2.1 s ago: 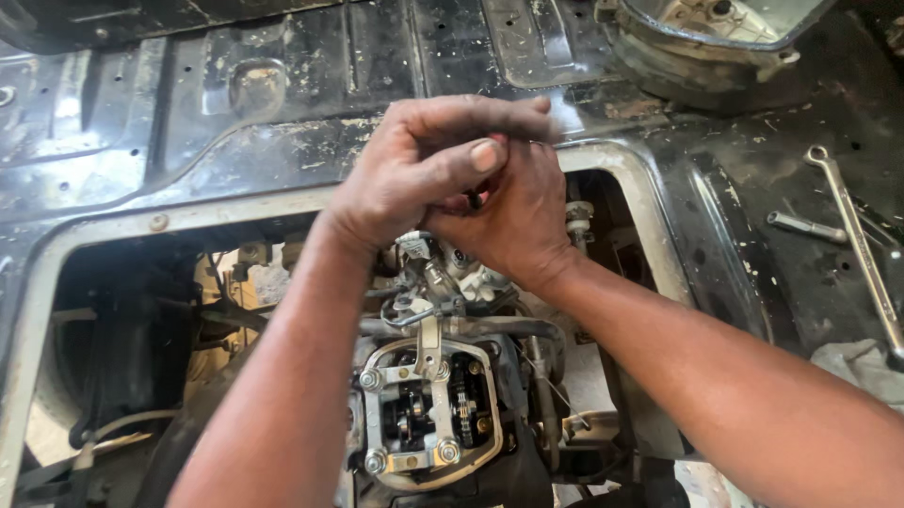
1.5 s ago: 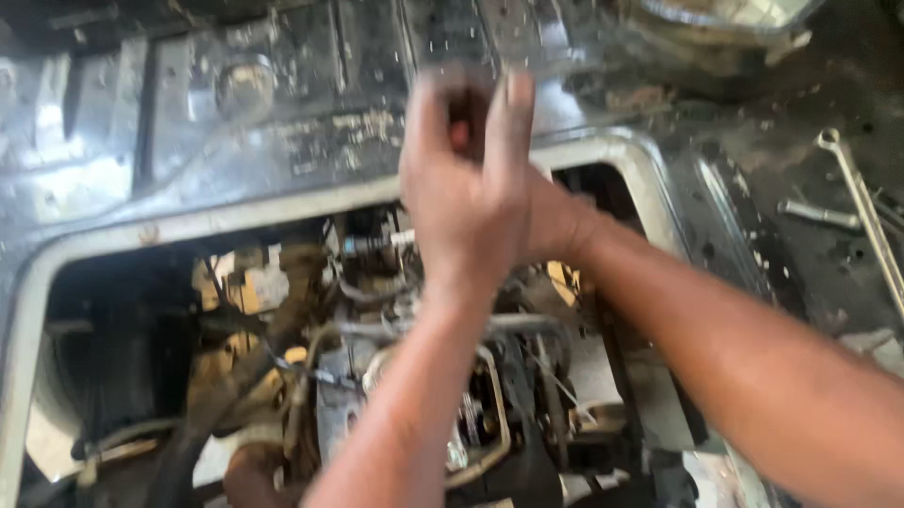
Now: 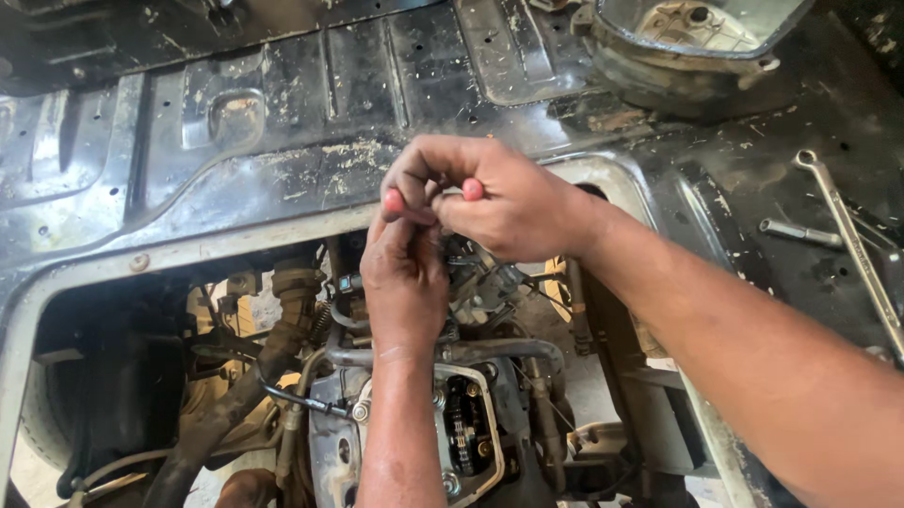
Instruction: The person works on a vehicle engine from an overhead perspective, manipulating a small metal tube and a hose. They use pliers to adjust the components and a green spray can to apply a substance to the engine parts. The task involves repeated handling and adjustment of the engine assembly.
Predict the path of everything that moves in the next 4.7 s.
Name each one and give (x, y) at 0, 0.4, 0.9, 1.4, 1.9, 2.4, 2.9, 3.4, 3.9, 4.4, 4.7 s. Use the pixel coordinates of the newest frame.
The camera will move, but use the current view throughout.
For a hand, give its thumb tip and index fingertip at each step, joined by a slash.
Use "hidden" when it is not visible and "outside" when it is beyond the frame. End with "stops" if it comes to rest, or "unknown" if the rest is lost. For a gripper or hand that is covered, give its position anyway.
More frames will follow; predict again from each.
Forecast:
red-handled pliers: (429, 213) (418, 208) (416, 214) (418, 215) (408, 214) (421, 223) (407, 223) (410, 222) (399, 218) stops
left hand: (427, 219)/(430, 210) (425, 215)/(424, 203) (427, 218)/(421, 199) (430, 216)/(424, 208) (422, 219)/(419, 197) (437, 230)/(429, 224) (424, 227)/(426, 202) (421, 227)/(420, 217) (414, 222)/(411, 207) stops
right hand: (444, 210)/(411, 212) (434, 198)/(397, 205) (434, 211)/(390, 209) (447, 208)/(390, 203) (430, 219)/(364, 186) (445, 221)/(396, 232) (429, 235)/(373, 231) (440, 223)/(393, 213) (432, 219)/(380, 207) (423, 220)/(373, 205) (422, 225)/(374, 210)

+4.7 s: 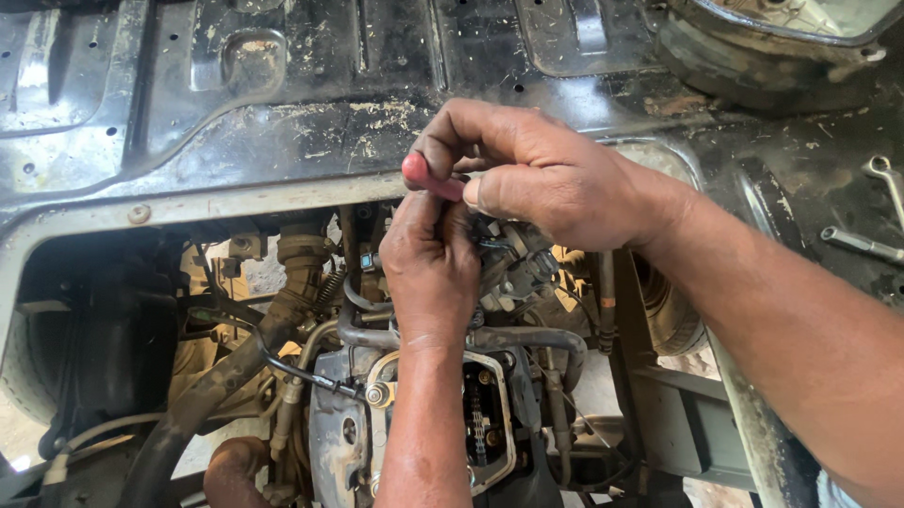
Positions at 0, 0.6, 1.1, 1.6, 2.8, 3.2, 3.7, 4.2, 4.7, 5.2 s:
red-handled pliers: (452, 189) (417, 179) (434, 184) (445, 195) (470, 193) (423, 178) (491, 178) (427, 175) (426, 173) (433, 162)
left hand: (459, 198)/(459, 176) (451, 202)/(451, 193) (452, 207)/(450, 193) (457, 212)/(458, 188) (468, 213)/(463, 205) (455, 202)/(450, 182) (482, 209)/(469, 197) (447, 206)/(448, 192) (452, 211)/(447, 208) (445, 202)/(441, 183)
right hand: (484, 196)/(428, 174) (439, 190)/(385, 162) (457, 190)/(407, 192) (467, 211)/(460, 185) (505, 197)/(512, 172) (458, 209)/(463, 187) (464, 179)/(493, 197) (449, 204)/(456, 184) (431, 210)/(417, 179) (396, 173)/(422, 181)

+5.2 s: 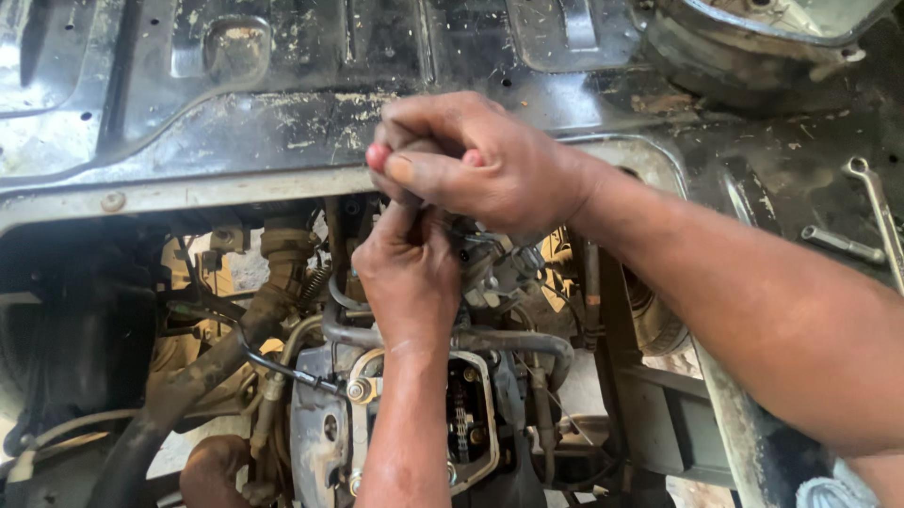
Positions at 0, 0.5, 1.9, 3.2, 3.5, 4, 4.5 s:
red-handled pliers: (421, 161) (413, 181) (437, 200) (407, 185) (401, 171) (418, 179) (412, 188)
left hand: (436, 202)/(431, 183) (441, 202)/(434, 183) (450, 212)/(443, 198) (443, 208)/(448, 191) (437, 205)/(440, 202) (440, 203)/(438, 188) (439, 212)/(430, 189)
right hand: (383, 173)/(411, 181) (433, 203)/(458, 193) (468, 208)/(478, 200) (397, 204)/(421, 197) (416, 194)/(416, 168) (425, 203)/(404, 174) (422, 195)/(423, 193)

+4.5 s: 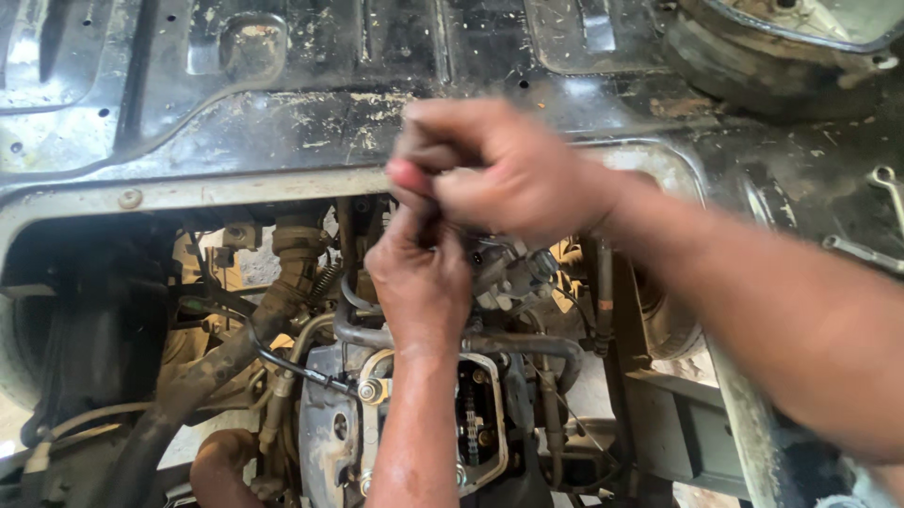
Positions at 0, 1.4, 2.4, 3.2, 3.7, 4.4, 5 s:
red-handled pliers: (424, 183) (467, 195) (421, 175) (415, 174) (420, 190) (416, 179) (413, 179)
left hand: (449, 208)/(440, 185) (470, 202)/(458, 187) (451, 197)/(444, 175) (458, 201)/(448, 196) (456, 202)/(446, 184) (451, 198)/(444, 182) (453, 199)/(445, 204)
right hand: (433, 191)/(434, 188) (499, 181)/(491, 203) (433, 204)/(402, 163) (425, 188)/(456, 187) (449, 220)/(449, 197) (429, 206)/(412, 186) (419, 216)/(406, 180)

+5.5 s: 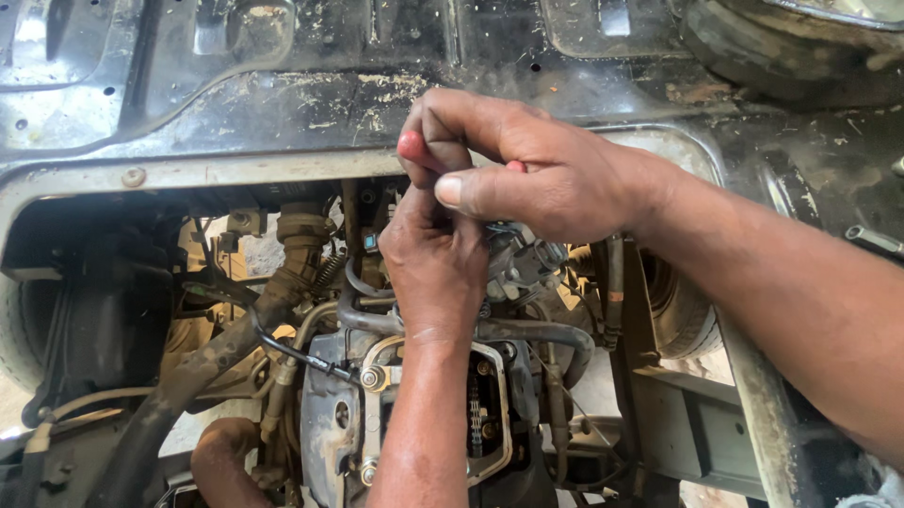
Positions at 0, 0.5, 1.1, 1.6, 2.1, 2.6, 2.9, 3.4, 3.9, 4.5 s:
red-handled pliers: (435, 162) (433, 157) (428, 150) (484, 176) (440, 143) (489, 180) (526, 143) (859, 173) outside outside
left hand: (469, 182)/(464, 170) (468, 187)/(455, 188) (470, 181)/(466, 172) (482, 191)/(470, 167) (460, 177)/(455, 139) (492, 181)/(470, 175) (481, 193)/(455, 160) (473, 198)/(453, 178) (473, 187)/(461, 194) (506, 207)/(510, 167)
right hand: (444, 197)/(416, 167) (446, 191)/(415, 153) (424, 177)/(422, 148) (525, 173)/(508, 179) (459, 168)/(474, 146) (493, 152)/(495, 171) (502, 70)/(474, 82) (788, 176)/(887, 196) (606, 160)/(636, 146) (609, 152)/(633, 141)

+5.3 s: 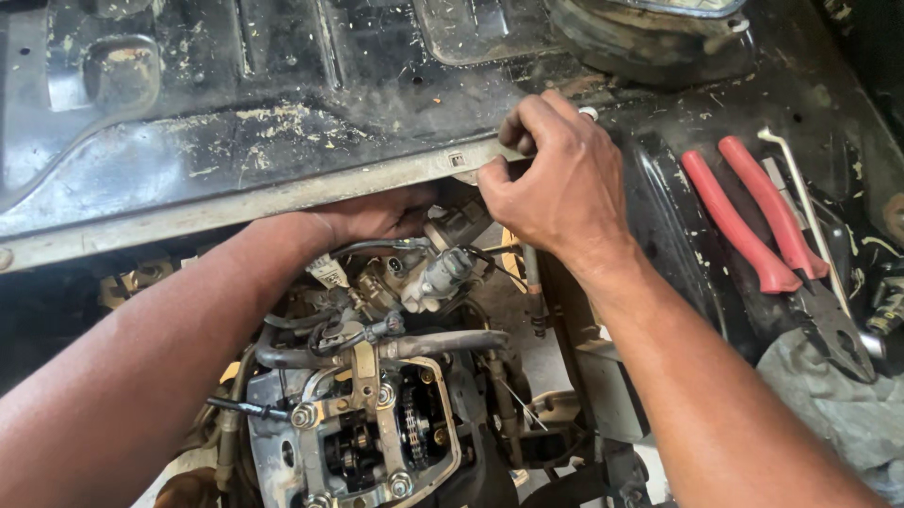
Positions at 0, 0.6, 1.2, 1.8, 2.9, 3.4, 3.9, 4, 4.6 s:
red-handled pliers: (785, 257) (785, 257) (775, 257) (786, 274) (327, 228) (304, 231) (332, 286) (318, 248) (315, 245)
left hand: (419, 221)/(418, 200) (360, 218)/(327, 198) (391, 298)/(352, 245) (418, 319)/(352, 235) (384, 329)/(329, 217) (381, 322)/(323, 218) (354, 259)/(349, 213) (357, 261)/(338, 214) (391, 307)/(342, 217)
right hand: (497, 157)/(516, 148) (495, 141)/(524, 131) (703, 231)/(755, 184) (797, 145)/(796, 128) (392, 206)/(316, 223) (356, 204)/(304, 221) (381, 286)/(366, 314) (374, 260)/(354, 281) (355, 239)/(337, 250)

